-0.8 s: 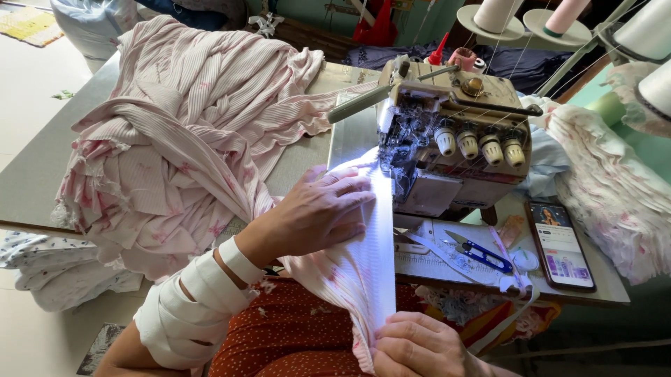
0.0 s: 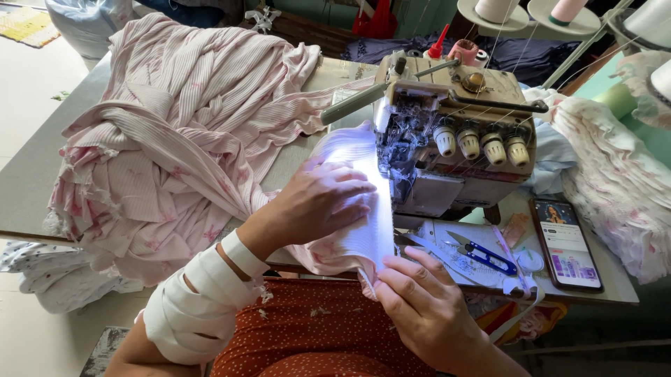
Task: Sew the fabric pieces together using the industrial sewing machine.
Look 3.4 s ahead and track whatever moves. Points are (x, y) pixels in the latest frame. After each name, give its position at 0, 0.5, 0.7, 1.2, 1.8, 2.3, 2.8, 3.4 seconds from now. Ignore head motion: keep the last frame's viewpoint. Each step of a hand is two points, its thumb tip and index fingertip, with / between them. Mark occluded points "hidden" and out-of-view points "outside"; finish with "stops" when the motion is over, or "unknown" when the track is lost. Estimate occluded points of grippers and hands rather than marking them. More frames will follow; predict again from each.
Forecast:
pink ribbed garment with white elastic edge: (330, 239) (328, 207) (326, 205) (304, 173) (302, 199) (313, 187) (264, 199) (268, 199)
blue thread snips: (483, 254) (483, 254) (483, 254) (483, 254) (469, 245) (470, 241) (387, 198) (388, 194)
left hand: (368, 211)/(371, 195) (356, 167)/(365, 161) (355, 161)/(358, 155) (375, 225)/(378, 196) (336, 148)/(334, 131) (334, 186)/(320, 150) (327, 177)/(330, 173) (335, 187)/(334, 174)
right hand: (383, 292)/(376, 287) (377, 241)/(380, 236) (379, 223)/(380, 222) (382, 233)/(378, 231) (470, 252)/(471, 234) (480, 254)/(476, 235) (388, 212)/(396, 181) (386, 207)/(392, 184)

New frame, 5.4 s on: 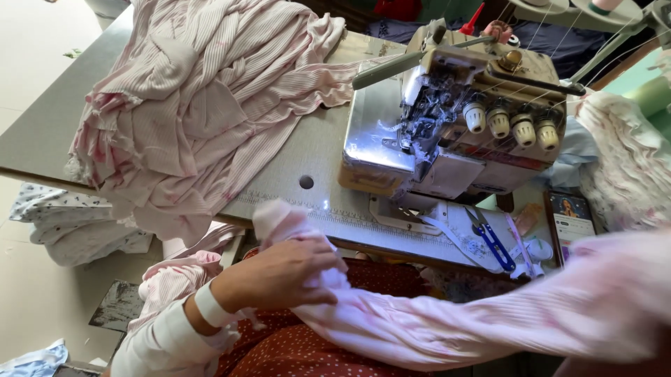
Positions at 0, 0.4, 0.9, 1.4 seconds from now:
pink ribbed garment with white elastic edge: (467, 323) (453, 241) (367, 191) outside
left hand: (339, 302)/(348, 278) (365, 314)/(384, 227) (224, 300)/(239, 278) outside
right hand: (603, 234)/(608, 232) (517, 203)/(539, 187) (457, 130)/(458, 119) (185, 268)/(182, 257)

